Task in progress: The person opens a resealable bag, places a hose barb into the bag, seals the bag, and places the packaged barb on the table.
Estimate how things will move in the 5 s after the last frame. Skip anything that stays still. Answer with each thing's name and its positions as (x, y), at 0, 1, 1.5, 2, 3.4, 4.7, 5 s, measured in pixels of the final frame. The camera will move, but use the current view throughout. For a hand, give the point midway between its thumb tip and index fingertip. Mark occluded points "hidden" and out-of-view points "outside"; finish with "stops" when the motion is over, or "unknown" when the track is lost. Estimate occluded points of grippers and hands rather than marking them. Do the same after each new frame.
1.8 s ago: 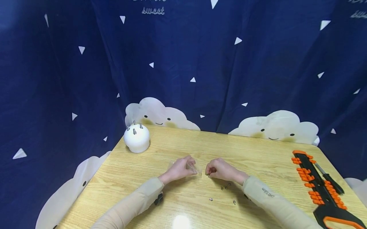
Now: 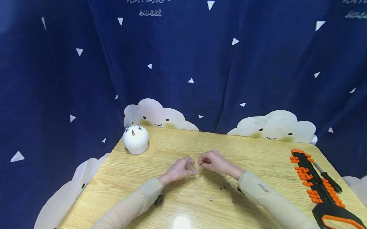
small metal hose barb: (229, 184) (229, 184) (229, 184) (228, 185) (212, 166) (199, 164) hidden
right hand: (202, 166) (214, 171) (228, 181) (230, 184) (215, 166) (202, 164) (207, 165)

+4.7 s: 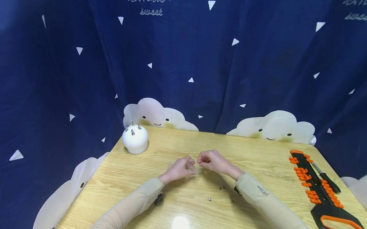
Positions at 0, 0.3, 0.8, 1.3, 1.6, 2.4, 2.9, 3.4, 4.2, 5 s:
small metal hose barb: (224, 188) (224, 188) (224, 188) (224, 188) (224, 188) (224, 188) (222, 183) (217, 174) (201, 166) hidden
right hand: (201, 164) (207, 165) (217, 175) (226, 185) (227, 187) (225, 187) (224, 182) (219, 173) (204, 165) (208, 168)

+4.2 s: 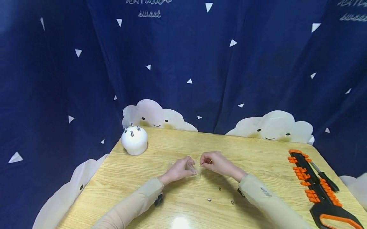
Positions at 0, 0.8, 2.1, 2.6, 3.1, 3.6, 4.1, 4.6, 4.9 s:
small metal hose barb: (220, 188) (220, 188) (219, 189) (217, 181) (210, 172) (203, 166) (200, 166) hidden hidden
right hand: (203, 165) (207, 168) (221, 189) (219, 181) (212, 171) (205, 166) (202, 166) (212, 175) (222, 182)

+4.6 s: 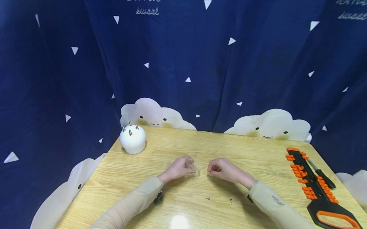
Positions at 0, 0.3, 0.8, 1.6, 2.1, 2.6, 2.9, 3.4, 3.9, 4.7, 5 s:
small metal hose barb: (231, 200) (231, 200) (231, 200) (229, 196) (218, 177) (206, 165) (200, 164) hidden hidden hidden hidden
right hand: (211, 173) (221, 180) (233, 197) (230, 195) (220, 177) (208, 165) (202, 164) (204, 166) (211, 187) (210, 198) (210, 197)

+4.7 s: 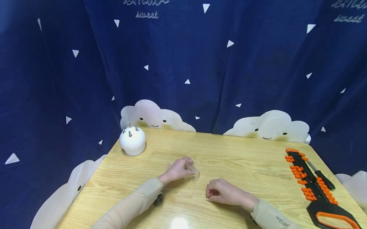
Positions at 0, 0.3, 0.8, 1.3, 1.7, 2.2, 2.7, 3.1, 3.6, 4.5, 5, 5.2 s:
clear resealable plastic bag: (192, 170) (192, 170) (192, 170) (192, 171) (191, 171) (191, 171) (191, 170) (190, 170) (190, 170) (188, 175) stops
small metal hose barb: (207, 199) (207, 198) (206, 184) (202, 169) (199, 167) hidden hidden hidden hidden hidden hidden hidden
left hand: (195, 168) (195, 169) (195, 169) (196, 168) (195, 168) (195, 168) (195, 167) (195, 167) (196, 168) (192, 170) (193, 161) (193, 159)
right hand: (209, 199) (209, 198) (208, 183) (204, 168) (200, 167) (204, 168) (203, 170) (200, 172) (200, 171) (204, 167) stops

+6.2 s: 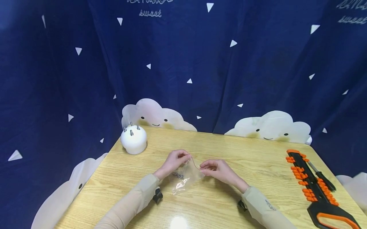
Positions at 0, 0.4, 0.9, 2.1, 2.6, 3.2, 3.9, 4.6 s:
clear resealable plastic bag: (187, 175) (187, 174) (193, 171) (200, 165) stops
right hand: (202, 169) (204, 168) (209, 160) (215, 155) (217, 155) (212, 155) (208, 153) (204, 154)

